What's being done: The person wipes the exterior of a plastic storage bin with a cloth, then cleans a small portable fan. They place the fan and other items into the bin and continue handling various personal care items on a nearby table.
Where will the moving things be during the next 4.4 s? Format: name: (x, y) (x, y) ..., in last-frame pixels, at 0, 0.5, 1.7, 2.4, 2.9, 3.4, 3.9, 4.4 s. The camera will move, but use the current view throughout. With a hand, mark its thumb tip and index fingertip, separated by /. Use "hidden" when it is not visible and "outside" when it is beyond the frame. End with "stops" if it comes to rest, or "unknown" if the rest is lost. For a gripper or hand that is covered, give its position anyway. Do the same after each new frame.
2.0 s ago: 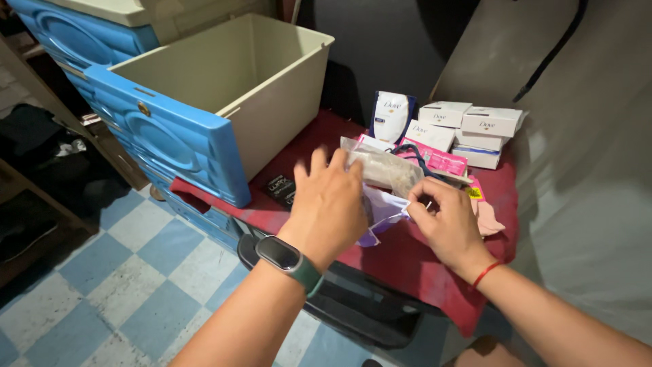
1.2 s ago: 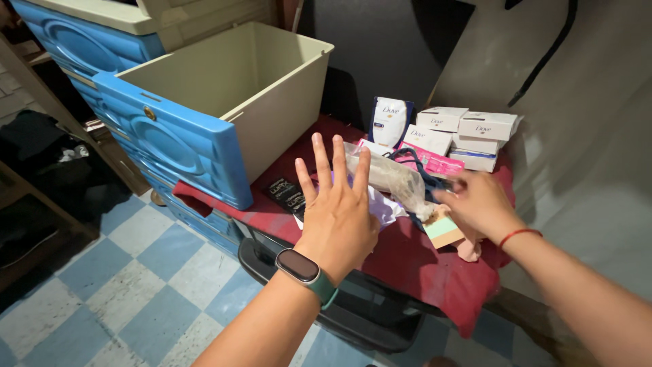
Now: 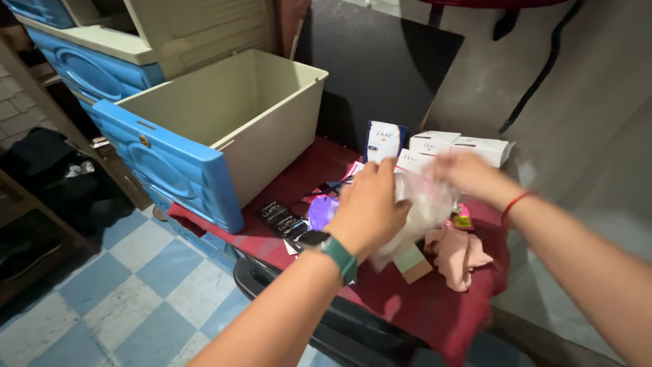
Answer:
purple Whisper pad pack: (323, 212) (334, 200) (328, 238) (302, 231) (317, 232) (332, 217) (352, 216) (347, 214)
clear plastic bag with white contents: (420, 207) (398, 243) stops
left hand: (410, 205)/(393, 160) (346, 225)/(348, 218) (291, 223)/(292, 186) (291, 183)/(293, 173) (308, 180)/(309, 176) (333, 180)/(317, 154) (350, 218)/(345, 204) (345, 167)/(319, 185)
right hand: (435, 177)/(425, 176) (394, 201)/(383, 187) (334, 169)/(320, 152) (322, 234)/(301, 200) (324, 234)/(324, 223) (349, 202)/(346, 196) (347, 181)/(342, 186) (348, 182)/(349, 193)

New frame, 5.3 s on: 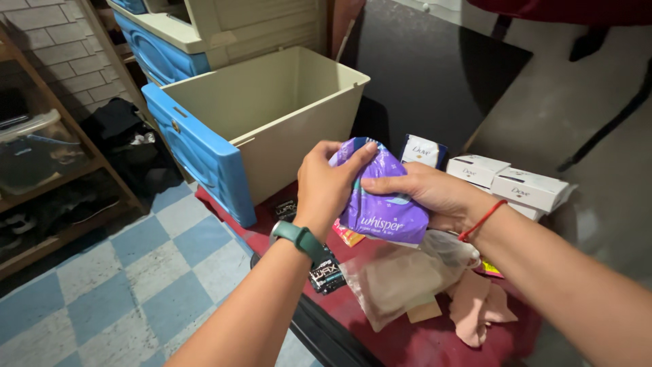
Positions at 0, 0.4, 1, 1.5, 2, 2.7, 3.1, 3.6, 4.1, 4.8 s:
purple Whisper pad pack: (381, 196) (347, 86) (231, 136) (232, 142) (233, 148) hidden hidden hidden hidden hidden
clear plastic bag with white contents: (402, 278) (402, 278) (402, 278) (402, 278) (402, 278) (436, 242) (310, 242) stops
slim clear case with orange label and black cap: hidden hidden hidden hidden hidden hidden hidden (450, 248) (447, 226) (277, 83)
left hand: (373, 144)/(349, 151) (363, 144)/(316, 86) (288, 116)/(270, 60) (284, 104)/(272, 60) (352, 128)/(336, 76) (442, 224)/(417, 166) (414, 230)/(391, 179) (417, 250)/(403, 200) (427, 253)/(411, 187) (394, 257)/(373, 189)
right hand: (364, 180)/(349, 184) (363, 81)/(353, 91) (274, 113)/(276, 113) (274, 131)/(274, 130) (372, 105)/(370, 102) (446, 229)/(431, 228) (418, 236)/(416, 236) (446, 244)/(447, 232) (467, 219)/(461, 204) (262, 113)/(263, 115)

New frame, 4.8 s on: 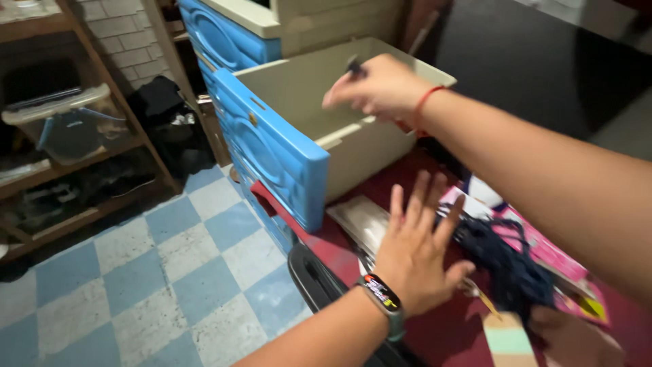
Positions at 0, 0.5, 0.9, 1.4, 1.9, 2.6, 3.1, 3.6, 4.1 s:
purple Whisper pad pack: hidden hidden hidden (354, 45) (494, 221) (523, 287) (515, 277) (513, 268) (523, 279)
slim clear case with orange label and black cap: (354, 69) (314, 142) (342, 92) (390, 6) (507, 180) (565, 248) (567, 233) (547, 251) (579, 231)
left hand: (474, 267)/(456, 191) (395, 215)/(360, 126) (383, 215)/(353, 129) (395, 200)/(366, 113) (470, 211)/(431, 163) (495, 234)/(481, 211) (483, 214)/(474, 211) (471, 192)/(470, 199) (468, 211)/(482, 189)
right hand: (335, 101)/(332, 103) (321, 162)/(308, 156) (307, 159)/(292, 155) (379, 23)/(379, 15) (496, 189)/(486, 174) (570, 214)/(530, 212) (584, 187)/(529, 185) (504, 211)/(509, 216) (611, 165)/(528, 168)

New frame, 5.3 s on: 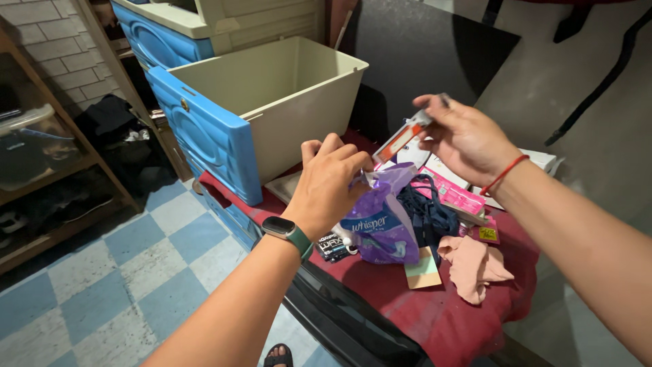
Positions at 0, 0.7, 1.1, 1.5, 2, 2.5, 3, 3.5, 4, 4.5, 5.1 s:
purple Whisper pad pack: (383, 218) (379, 221) (379, 213) (383, 222) (377, 237) (375, 239) (353, 54) (235, 106) hidden hidden hidden
navy blue fabric strap: (429, 214) (429, 214) (429, 214) (429, 214) (429, 214) (429, 214) (429, 214) (429, 214) (429, 214) (429, 214) (421, 204)
left hand: (367, 189)/(369, 173) (367, 175)/(367, 164) (376, 159)/(367, 148) (382, 190)/(380, 147) (363, 202)/(353, 205) (364, 180)/(346, 158) (342, 200)/(306, 140) (292, 177)/(250, 104) (277, 182)/(238, 111) (321, 184)/(286, 112) (413, 223)/(392, 164)
right hand: (433, 100)/(417, 107) (383, 188)/(377, 194) (392, 183)/(386, 152) (377, 184)/(374, 195) (369, 221)/(364, 208) (365, 240)/(375, 225) (347, 36)/(343, 34) (232, 111)/(235, 112) (244, 153)/(245, 147) (369, 83)/(368, 93) (434, 213)/(444, 199)

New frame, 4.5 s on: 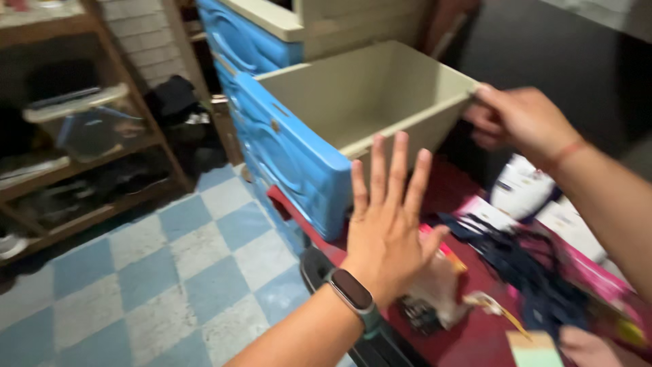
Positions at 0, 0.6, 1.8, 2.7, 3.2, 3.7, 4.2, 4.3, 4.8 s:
navy blue fabric strap: (530, 280) (538, 254) (632, 265) outside outside outside (644, 322) (612, 321) outside
thin black cord: (467, 229) (467, 229) (520, 260) (526, 308) (572, 334) (488, 295) (503, 300) (508, 302) (478, 258)
left hand: (446, 233)/(422, 146) (549, 291)/(536, 218) (485, 232)/(485, 219) (520, 254)/(515, 260) (604, 298)/(570, 242) (510, 261)/(500, 247) (548, 261)/(554, 240) (556, 263)/(563, 241) (422, 242)/(432, 225)
right hand: (493, 101)/(485, 111) (538, 258)/(551, 242) outside outside (638, 257)/(622, 244) outside (602, 266)/(595, 228) (565, 269)/(564, 243) outside

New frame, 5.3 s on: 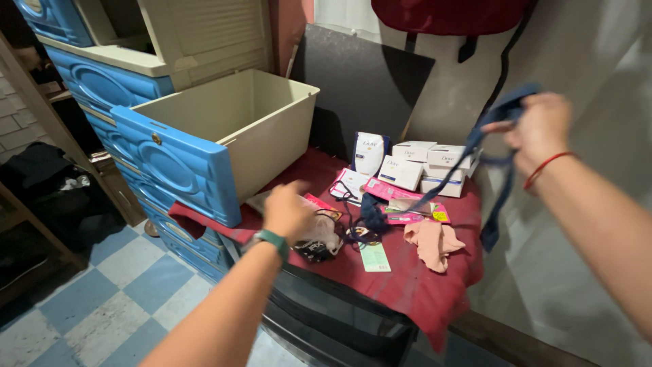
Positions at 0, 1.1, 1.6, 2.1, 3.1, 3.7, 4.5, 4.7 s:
navy blue fabric strap: (487, 148) (453, 171) (477, 130) (423, 155) (385, 196) (370, 210) (378, 204) (381, 200)
thin black cord: (354, 224) (364, 224) (352, 217) (354, 250) stops
left hand: (303, 208)/(304, 186) (386, 152)/(386, 149) (328, 199)/(338, 190) (396, 183)/(391, 176) (396, 178)/(406, 190) (374, 162)/(382, 173) (362, 170)/(391, 180) (369, 163)/(398, 164)
right hand: (531, 101)/(523, 101) (460, 139)/(434, 117) (503, 86)/(502, 101) (432, 108)/(432, 122) (456, 101)/(454, 76) (396, 178)/(383, 171) (383, 172)/(392, 191) (369, 184)/(379, 190)

